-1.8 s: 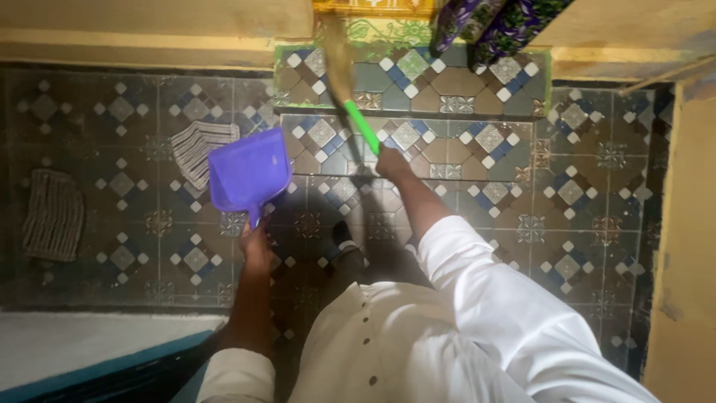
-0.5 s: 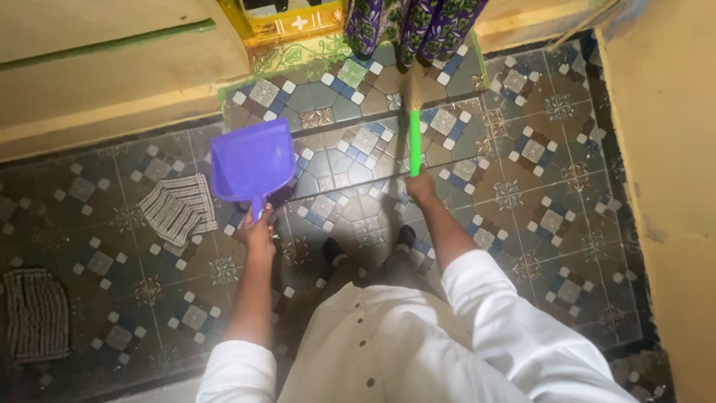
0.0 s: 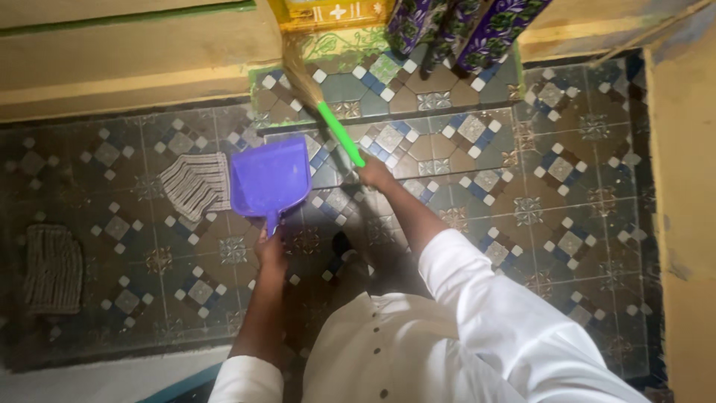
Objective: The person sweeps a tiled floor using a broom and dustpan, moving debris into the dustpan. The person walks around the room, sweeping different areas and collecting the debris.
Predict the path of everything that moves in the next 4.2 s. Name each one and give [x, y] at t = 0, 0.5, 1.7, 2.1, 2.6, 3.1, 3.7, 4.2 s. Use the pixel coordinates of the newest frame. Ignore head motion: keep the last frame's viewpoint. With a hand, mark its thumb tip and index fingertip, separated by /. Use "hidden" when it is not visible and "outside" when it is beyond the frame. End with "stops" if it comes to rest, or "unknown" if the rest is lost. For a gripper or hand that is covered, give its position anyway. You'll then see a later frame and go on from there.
purple plastic dustpan: [270, 179] [283, 176] [332, 149] [327, 147] [285, 166] [214, 233] [220, 288] [180, 319]
grass broom with green handle: [324, 111] [419, 120] [528, 148] [516, 147] [387, 140] [277, 177] [335, 208] [263, 236]
left hand: [284, 223]/[276, 216] [291, 218]/[282, 212] [332, 193]/[323, 185] [328, 192]/[319, 185] [295, 210]/[287, 203] [241, 271]/[239, 265] [254, 321]/[246, 317] [216, 350]/[209, 348]
right hand: [353, 166]/[356, 145] [414, 162]/[415, 158] [508, 183]/[503, 187] [485, 205]/[497, 205] [403, 205]/[403, 182] [334, 223]/[325, 197] [372, 254]/[371, 229] [314, 269]/[311, 242]

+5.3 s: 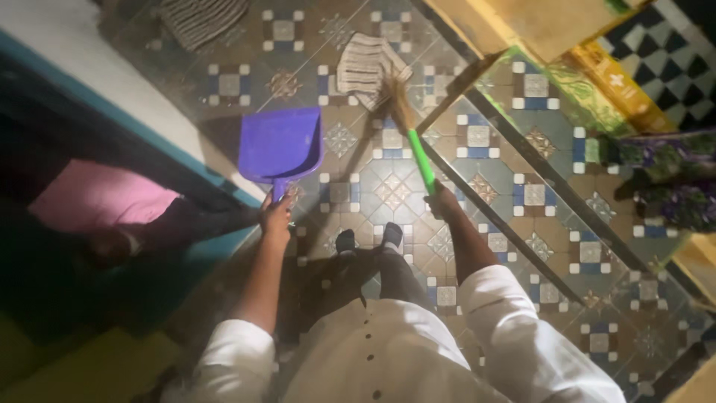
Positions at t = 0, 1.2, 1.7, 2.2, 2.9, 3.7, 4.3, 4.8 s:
purple plastic dustpan: [281, 148] [274, 180] [273, 177] [300, 161] [285, 173] [281, 134] [303, 108] [286, 83]
grass broom with green handle: [413, 135] [345, 163] [391, 112] [390, 151] [417, 137] [418, 119] [394, 131] [409, 91]
left hand: [290, 194]/[284, 189] [293, 216]/[288, 214] [289, 213]/[284, 213] [311, 201]/[306, 200] [298, 212]/[294, 210] [287, 178]/[282, 173] [306, 152]/[299, 149] [295, 128]/[288, 123]
right hand: [423, 199]/[431, 182] [372, 210]/[368, 192] [405, 182]/[415, 164] [394, 199]/[398, 188] [418, 187]/[425, 174] [410, 179]/[422, 166] [391, 177]/[396, 173] [422, 164]/[433, 149]

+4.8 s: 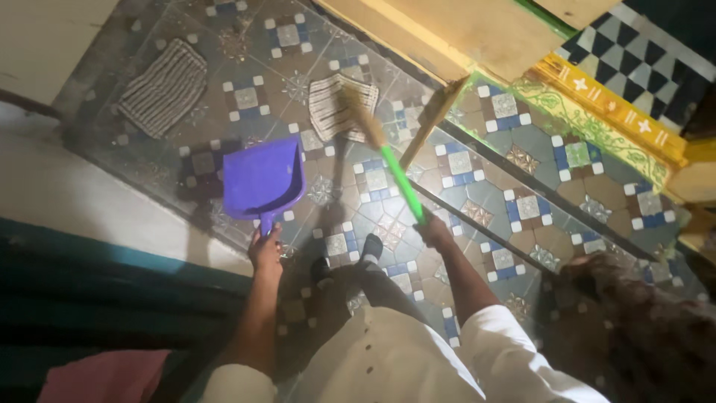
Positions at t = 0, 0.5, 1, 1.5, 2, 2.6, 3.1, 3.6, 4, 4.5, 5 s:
purple plastic dustpan: [263, 181] [259, 207] [255, 192] [274, 197] [302, 204] [351, 233] [364, 227] [379, 222] [391, 222] [403, 229] [415, 233]
grass broom with green handle: [386, 152] [388, 182] [363, 200] [426, 203] [451, 225] [492, 269] [427, 222] [542, 312] [512, 268] [509, 276] [560, 302]
left hand: [280, 223]/[273, 218] [269, 248]/[264, 245] [265, 239]/[260, 233] [274, 242]/[270, 236] [299, 250]/[293, 245] [340, 276]/[334, 265] [349, 270]/[343, 258] [363, 263]/[355, 249] [371, 263]/[364, 249] [380, 268]/[373, 253] [390, 271]/[385, 256]
right hand: [415, 223]/[422, 204] [395, 229]/[399, 223] [391, 274]/[399, 249] [420, 270]/[432, 254] [439, 314]/[458, 296] [470, 329]/[478, 319] [422, 305]/[441, 285] [497, 347]/[508, 351] [474, 330]/[492, 323] [476, 332]/[481, 327] [500, 349]/[516, 350]

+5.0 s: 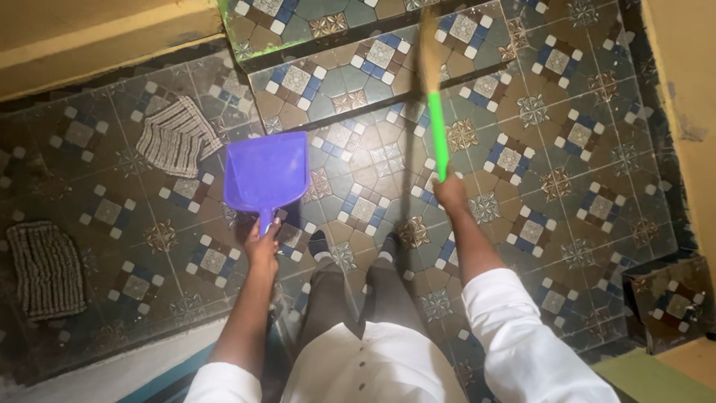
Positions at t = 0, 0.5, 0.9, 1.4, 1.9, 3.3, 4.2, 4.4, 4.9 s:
purple plastic dustpan: [266, 175] [263, 171] [256, 170] [258, 164] [256, 166] [197, 204] [181, 199] [187, 210] [184, 200]
grass broom with green handle: [434, 98] [396, 117] [437, 104] [420, 114] [361, 124] [265, 110] [256, 85] [335, 74] [334, 128]
left hand: [279, 222]/[269, 214] [275, 220]/[263, 213] [268, 216]/[259, 208] [269, 213]/[259, 206] [269, 214]/[258, 207] [222, 246]/[214, 242] [207, 243]/[198, 238] [214, 252]/[205, 248] [211, 247]/[202, 241]
right hand: [433, 181]/[446, 168] [407, 187]/[419, 170] [423, 176]/[440, 160] [410, 175]/[428, 164] [381, 191]/[389, 169] [332, 190]/[335, 166] [315, 157]/[319, 132] [347, 138]/[355, 127] [349, 199]/[360, 182]

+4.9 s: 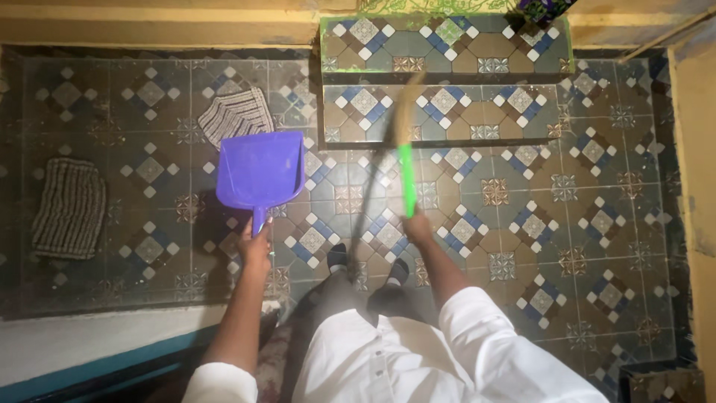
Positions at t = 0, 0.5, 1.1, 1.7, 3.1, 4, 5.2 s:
purple plastic dustpan: [261, 172] [262, 186] [271, 185] [263, 156] [251, 110] [323, 38] [298, 122]
grass broom with green handle: [405, 148] [345, 152] [457, 150] [373, 142] [410, 58] [451, 80] [424, 138]
left hand: [271, 222]/[262, 214] [274, 234]/[264, 226] [283, 232]/[272, 224] [274, 204]/[264, 196] [268, 161]/[257, 158] [315, 90]/[308, 85] [293, 174]/[283, 165]
right hand: [400, 215]/[413, 203] [375, 227]/[386, 207] [434, 211]/[447, 200] [412, 214]/[419, 195] [426, 127]/[430, 124] [454, 142]/[458, 139] [448, 214]/[458, 196]

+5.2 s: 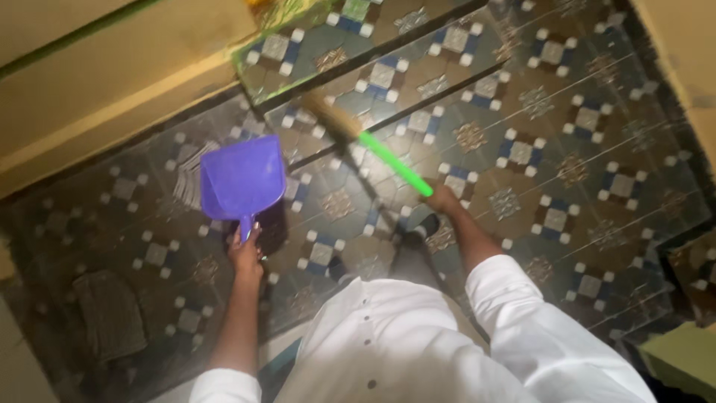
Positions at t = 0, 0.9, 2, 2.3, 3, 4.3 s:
purple plastic dustpan: [243, 180] [154, 225] [55, 258] [50, 270] [56, 291] [22, 330]
grass broom with green handle: [366, 139] [255, 141] [198, 120] [191, 124] [181, 124] [114, 167]
left hand: [258, 228]/[248, 222] [180, 264]/[175, 262] [84, 296]/[80, 292] [78, 306]/[75, 303] [88, 327]/[86, 323] [54, 365]/[55, 362]
right hand: [416, 200]/[420, 178] [322, 208]/[321, 183] [242, 193]/[250, 171] [218, 180]/[223, 168] [211, 188]/[217, 175] [167, 209]/[172, 195]

